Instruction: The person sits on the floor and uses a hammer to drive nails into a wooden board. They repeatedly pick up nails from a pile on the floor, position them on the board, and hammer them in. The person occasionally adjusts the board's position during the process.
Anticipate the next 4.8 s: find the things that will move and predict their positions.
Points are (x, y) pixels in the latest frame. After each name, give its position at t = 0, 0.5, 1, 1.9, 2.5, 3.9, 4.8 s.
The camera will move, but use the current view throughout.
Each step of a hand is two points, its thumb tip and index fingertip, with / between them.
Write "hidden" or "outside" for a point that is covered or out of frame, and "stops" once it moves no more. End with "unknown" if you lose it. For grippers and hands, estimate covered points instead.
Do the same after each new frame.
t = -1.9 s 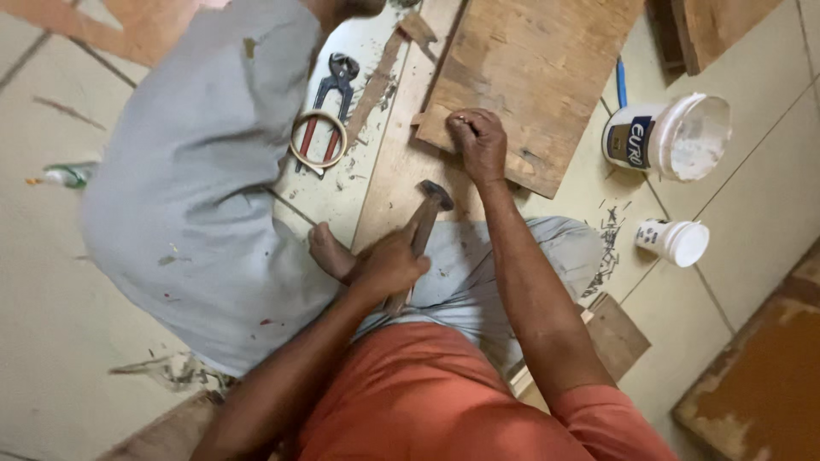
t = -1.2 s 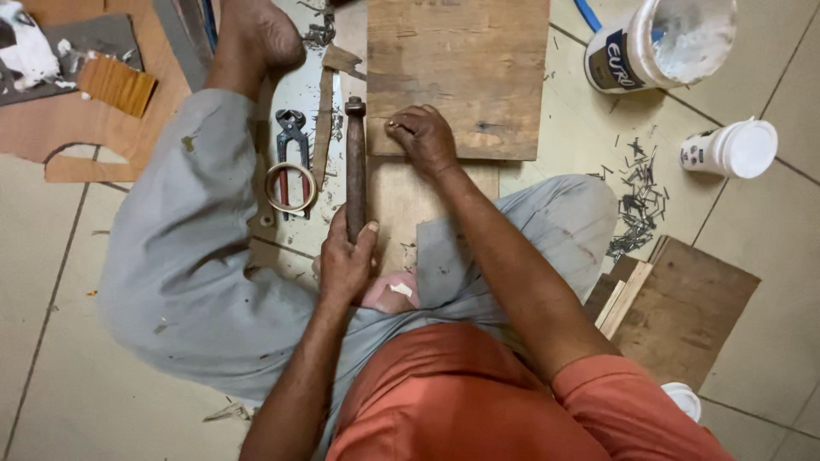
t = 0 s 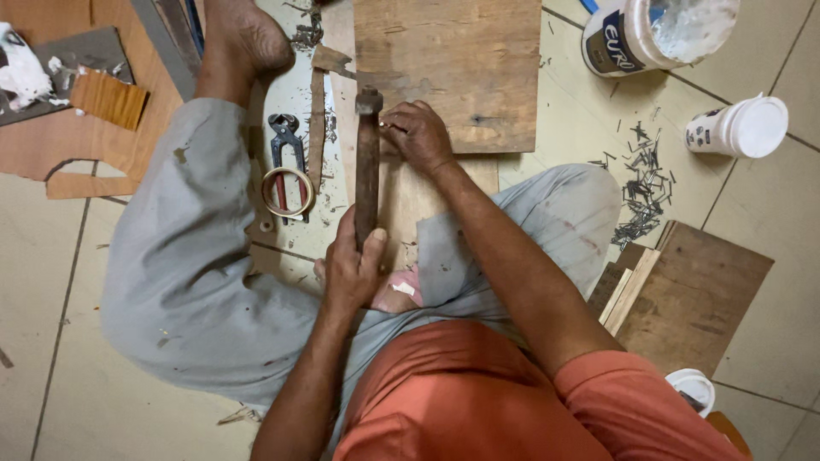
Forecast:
hammer with wooden handle: (368, 170) (356, 181) (355, 170) (287, 166) (203, 354) (198, 351) (336, 190)
left hand: (379, 229)/(364, 201) (365, 228)/(357, 211) (358, 232)/(354, 208) (313, 251)/(324, 231) (262, 290)/(288, 286) (325, 231)/(321, 224) (338, 231)/(324, 226)
right hand: (383, 131)/(383, 121) (383, 129)/(382, 123) (394, 93)/(396, 65) (390, 92)/(390, 66) (393, 98)/(388, 67) stops

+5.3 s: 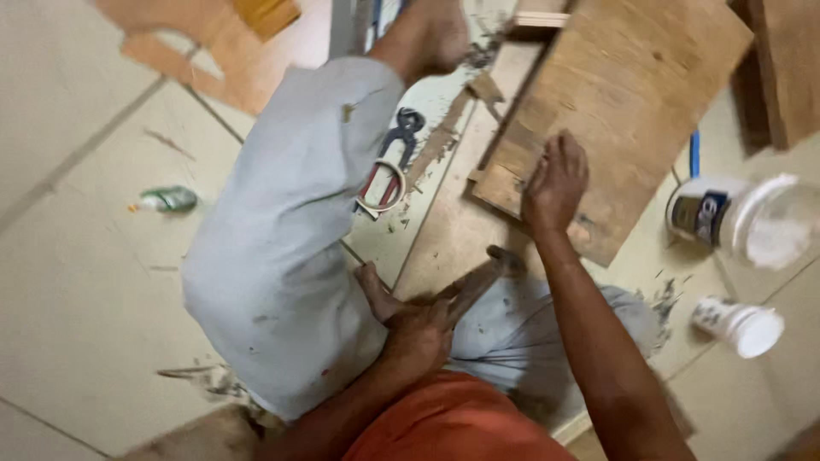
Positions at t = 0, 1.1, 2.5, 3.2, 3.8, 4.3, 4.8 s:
hammer with wooden handle: (471, 288) (466, 299) (414, 263) (425, 262) stops
small steel nail: hidden hidden hidden hidden hidden (621, 341) (650, 357)
left hand: (449, 326)/(452, 295) (437, 333)/(438, 310) (392, 304)/(381, 279) (402, 302)/(392, 279) (404, 303)/(396, 277) (407, 303)/(399, 281) (404, 299)/(398, 272)
right hand: (544, 159)/(552, 139) (529, 168)/(543, 147) (591, 319)/(603, 318) (594, 324)/(606, 320) (579, 331)/(586, 325) (622, 345)/(619, 345) (656, 361)/(649, 356)

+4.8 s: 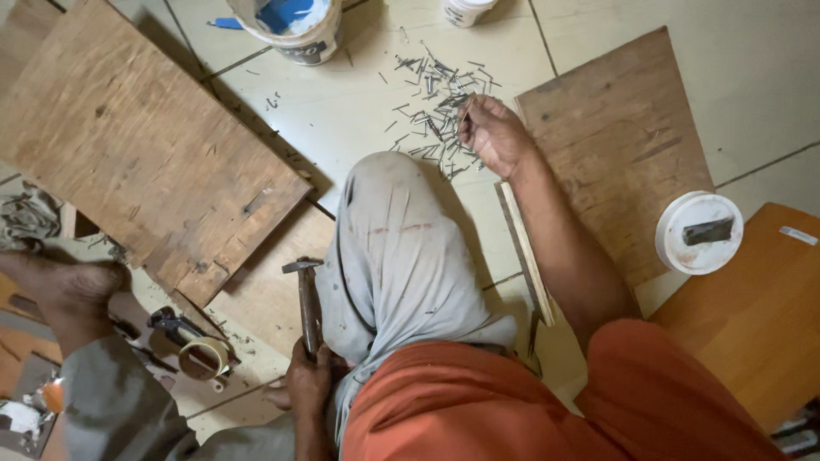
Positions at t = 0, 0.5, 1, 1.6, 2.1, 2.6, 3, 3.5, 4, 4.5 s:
hammer with wooden handle: (309, 307) (311, 303) (312, 306) (293, 301) (300, 297) (298, 296) (287, 278) (280, 244) (284, 244) (270, 274)
small steel nail: (466, 109) (380, 152) (325, 169) (278, 176) (278, 184) (279, 186) (280, 189) (279, 193) (278, 190) (278, 207)
left hand: (324, 345)/(307, 337) (327, 341)/(310, 333) (329, 346)/(314, 339) (321, 346)/(303, 335) (325, 342)/(303, 330) (324, 345)/(301, 332) (314, 330)/(305, 317) (301, 298)/(301, 286) (301, 295)/(303, 286) (288, 314)/(298, 310)
right hand: (470, 105)/(467, 107) (393, 143)/(387, 143) (330, 163)/(324, 143) (283, 183)/(280, 176) (283, 191)/(279, 184) (285, 190)/(281, 184) (285, 191)/(283, 187) (292, 195)/(289, 190) (288, 195)/(285, 189) (300, 170)/(296, 169)

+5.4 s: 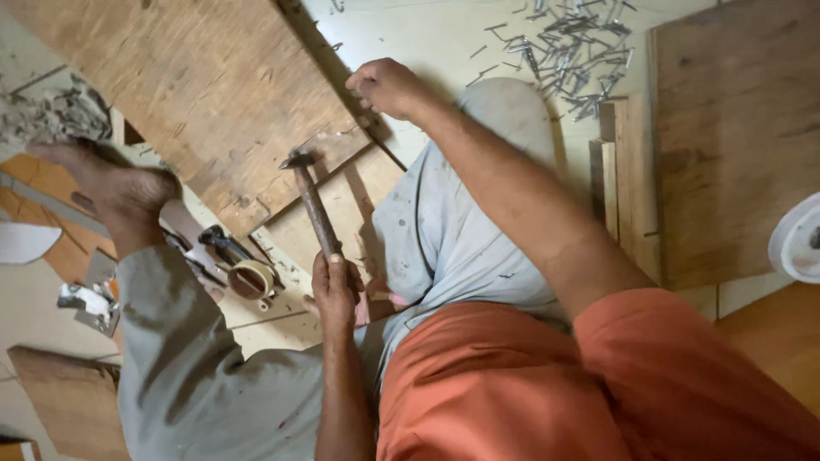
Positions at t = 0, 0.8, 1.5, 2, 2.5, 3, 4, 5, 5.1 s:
hammer with wooden handle: (315, 211) (312, 208) (313, 209) (315, 207) (316, 204) (317, 207) (318, 204) (289, 175) (246, 195)
left hand: (334, 255)/(340, 245) (334, 254)/(339, 244) (335, 251)/(341, 240) (336, 251)/(342, 240) (337, 251)/(343, 239) (339, 251)/(345, 240) (339, 251)/(344, 245) (315, 239)/(317, 234) (302, 272)/(306, 262)
right hand: (359, 91)/(351, 91) (396, 144)/(378, 134) (397, 141)/(375, 129) (399, 141)/(376, 129) (403, 137)/(381, 124) (395, 141)/(364, 139) (359, 131)/(359, 108) stops

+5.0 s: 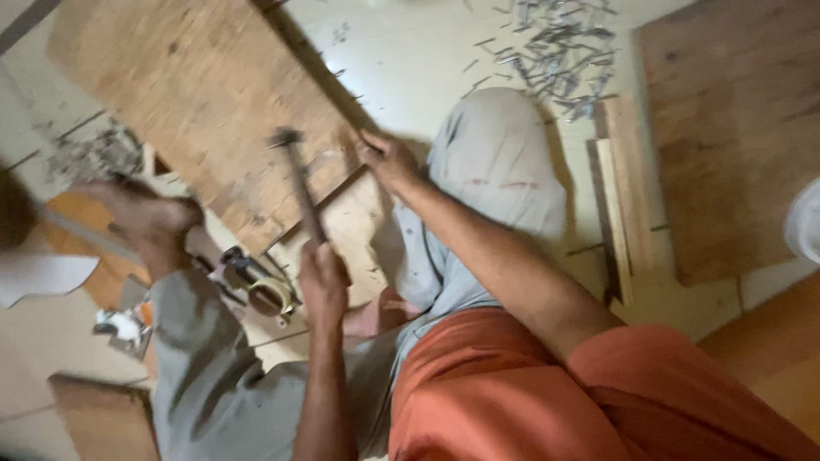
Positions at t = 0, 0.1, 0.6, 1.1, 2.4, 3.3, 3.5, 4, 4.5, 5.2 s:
hammer with wooden handle: (302, 192) (264, 212) (252, 298) (235, 390) (198, 372) (284, 254) (326, 198) (366, 251) stops
plywood board: (224, 102) (225, 105) (218, 109) (216, 101) (209, 93) (205, 88) (204, 89) (219, 94) (212, 101) (209, 101)
left hand: (330, 251)/(332, 247) (318, 282)/(322, 273) (316, 292)/(321, 279) (307, 287)/(307, 276) (315, 266)/(301, 263) (327, 255)/(333, 253) (340, 250)/(349, 260) (375, 285)/(389, 289) (375, 284)/(387, 286) (375, 285)/(391, 282)
right hand: (366, 151)/(363, 126) (366, 151)/(363, 128) (362, 149)/(360, 127) (363, 152)/(362, 131) (362, 148)/(360, 126) (357, 144)/(354, 121) (357, 141)/(356, 119) (334, 117)/(345, 121) (322, 107)/(329, 121) (312, 119)/(323, 112)

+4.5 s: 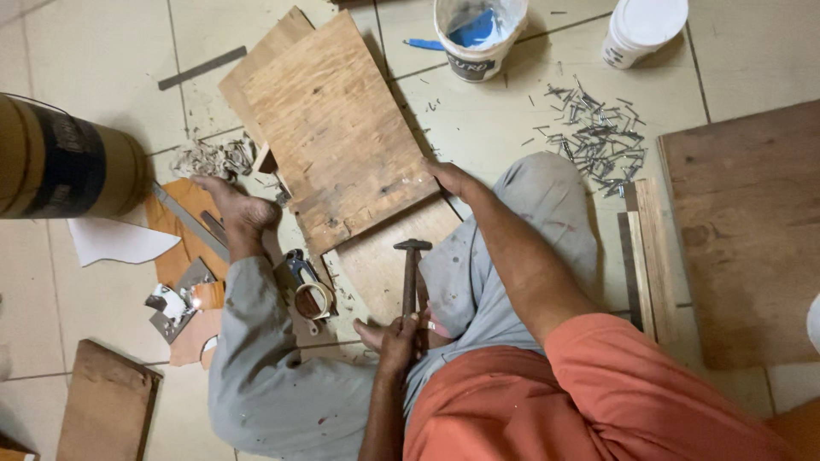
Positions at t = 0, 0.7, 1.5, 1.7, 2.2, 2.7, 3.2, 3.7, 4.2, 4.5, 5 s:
small steel nail: hidden hidden hidden hidden hidden hidden hidden (578, 125) (442, 167) (428, 169) (429, 178)
right hand: (412, 154)/(410, 169) (407, 157)/(409, 161) (408, 163)/(419, 172) (406, 162)/(423, 168) (408, 166)/(432, 186) (527, 122)/(528, 117) (567, 147)/(566, 138) (580, 126)/(577, 128) (450, 170)/(444, 165) (430, 174)/(428, 167) (429, 177)/(430, 169)

